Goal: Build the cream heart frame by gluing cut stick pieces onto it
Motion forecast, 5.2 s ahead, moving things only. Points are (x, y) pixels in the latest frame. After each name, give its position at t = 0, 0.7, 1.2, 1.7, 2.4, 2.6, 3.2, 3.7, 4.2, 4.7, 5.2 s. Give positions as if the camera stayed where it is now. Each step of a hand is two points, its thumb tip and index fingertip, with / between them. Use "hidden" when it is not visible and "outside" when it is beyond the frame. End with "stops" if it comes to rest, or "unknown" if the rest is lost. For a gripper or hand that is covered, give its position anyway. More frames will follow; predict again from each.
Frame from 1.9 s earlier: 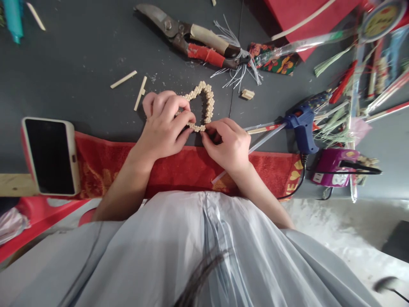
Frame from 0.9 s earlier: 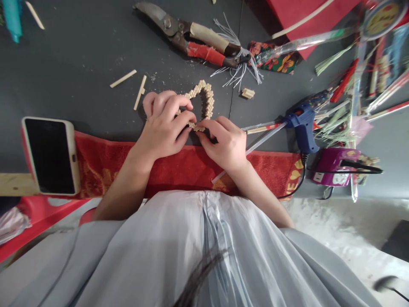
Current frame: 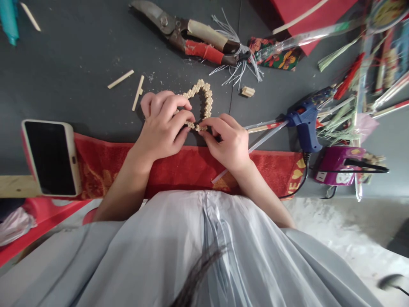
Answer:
blue hot glue gun: (304, 119) (304, 119) (304, 119) (304, 119) (304, 119) (304, 119) (303, 115) (366, 103) (269, 141) (243, 137) (240, 132)
right hand: (205, 129)/(199, 128) (202, 130)/(198, 128) (200, 131)/(199, 129) (202, 134)/(199, 130) (247, 119)/(246, 112) (266, 111)/(266, 100) (294, 132)/(304, 121) (338, 130)/(330, 127) (250, 153)/(250, 165) (232, 147)/(232, 163) (230, 144)/(233, 162)

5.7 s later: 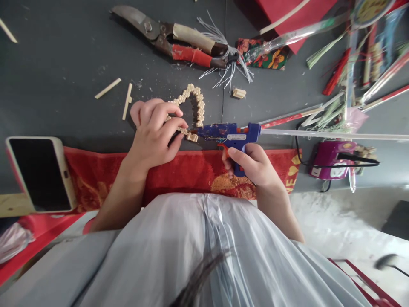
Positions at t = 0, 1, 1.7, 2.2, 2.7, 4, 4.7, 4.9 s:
blue hot glue gun: (234, 136) (234, 134) (235, 134) (243, 134) (323, 104) (279, 120) stops
right hand: (225, 148)/(229, 164) (226, 147)/(228, 164) (226, 146)/(229, 164) (233, 147)/(231, 160) (291, 129)/(308, 111) (197, 137)/(196, 138) (197, 135)/(190, 130) (196, 135)/(189, 129)

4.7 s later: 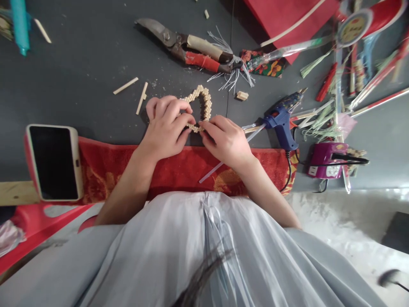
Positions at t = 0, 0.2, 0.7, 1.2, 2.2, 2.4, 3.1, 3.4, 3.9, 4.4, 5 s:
left hand: (190, 129)/(193, 126) (191, 129)/(193, 125) (193, 129)/(194, 126) (194, 129)/(194, 126) (194, 129)/(195, 126) (193, 129)/(195, 127) (192, 130)/(193, 128) (193, 129)/(193, 128) (194, 129)/(193, 128) (193, 129)/(196, 127) (170, 116)/(174, 116)
right hand: (204, 130)/(197, 127) (204, 130)/(197, 126) (203, 131)/(200, 131) (202, 130)/(200, 132) (200, 130)/(200, 132) (201, 133)/(200, 131) (206, 132)/(203, 132) (209, 134)/(205, 133) (198, 133)/(200, 134) (198, 130)/(198, 135) (215, 135)/(213, 131)

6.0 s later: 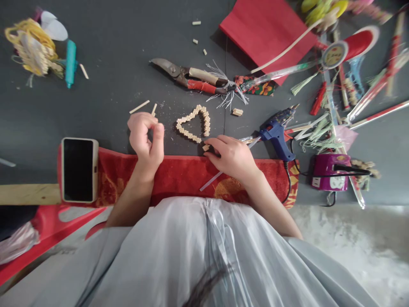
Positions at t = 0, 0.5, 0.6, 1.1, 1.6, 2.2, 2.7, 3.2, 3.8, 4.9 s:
blue hot glue gun: (273, 130) (273, 130) (273, 130) (273, 130) (273, 130) (271, 127) (278, 125) (318, 123) (256, 144) (241, 145)
small bundle of cut cream sticks: (206, 148) (209, 148) (211, 148) (223, 154) (229, 158) (213, 153) (204, 150) stops
left hand: (159, 126)/(159, 134) (179, 157)/(155, 166) (169, 168)/(142, 173) (201, 159)/(201, 158) (227, 162)/(223, 158) (221, 168)/(215, 172) (201, 154)/(199, 155) (203, 151)/(199, 149) (192, 143)/(193, 139) (196, 143)/(198, 139)
right hand: (209, 150)/(206, 146) (209, 149)/(208, 150) (211, 149)/(209, 149) (220, 156)/(218, 150) (228, 165)/(224, 157) (277, 143)/(290, 135) (274, 139)/(284, 134) (288, 141)/(276, 148) (240, 158)/(247, 168) (233, 159)/(238, 168)

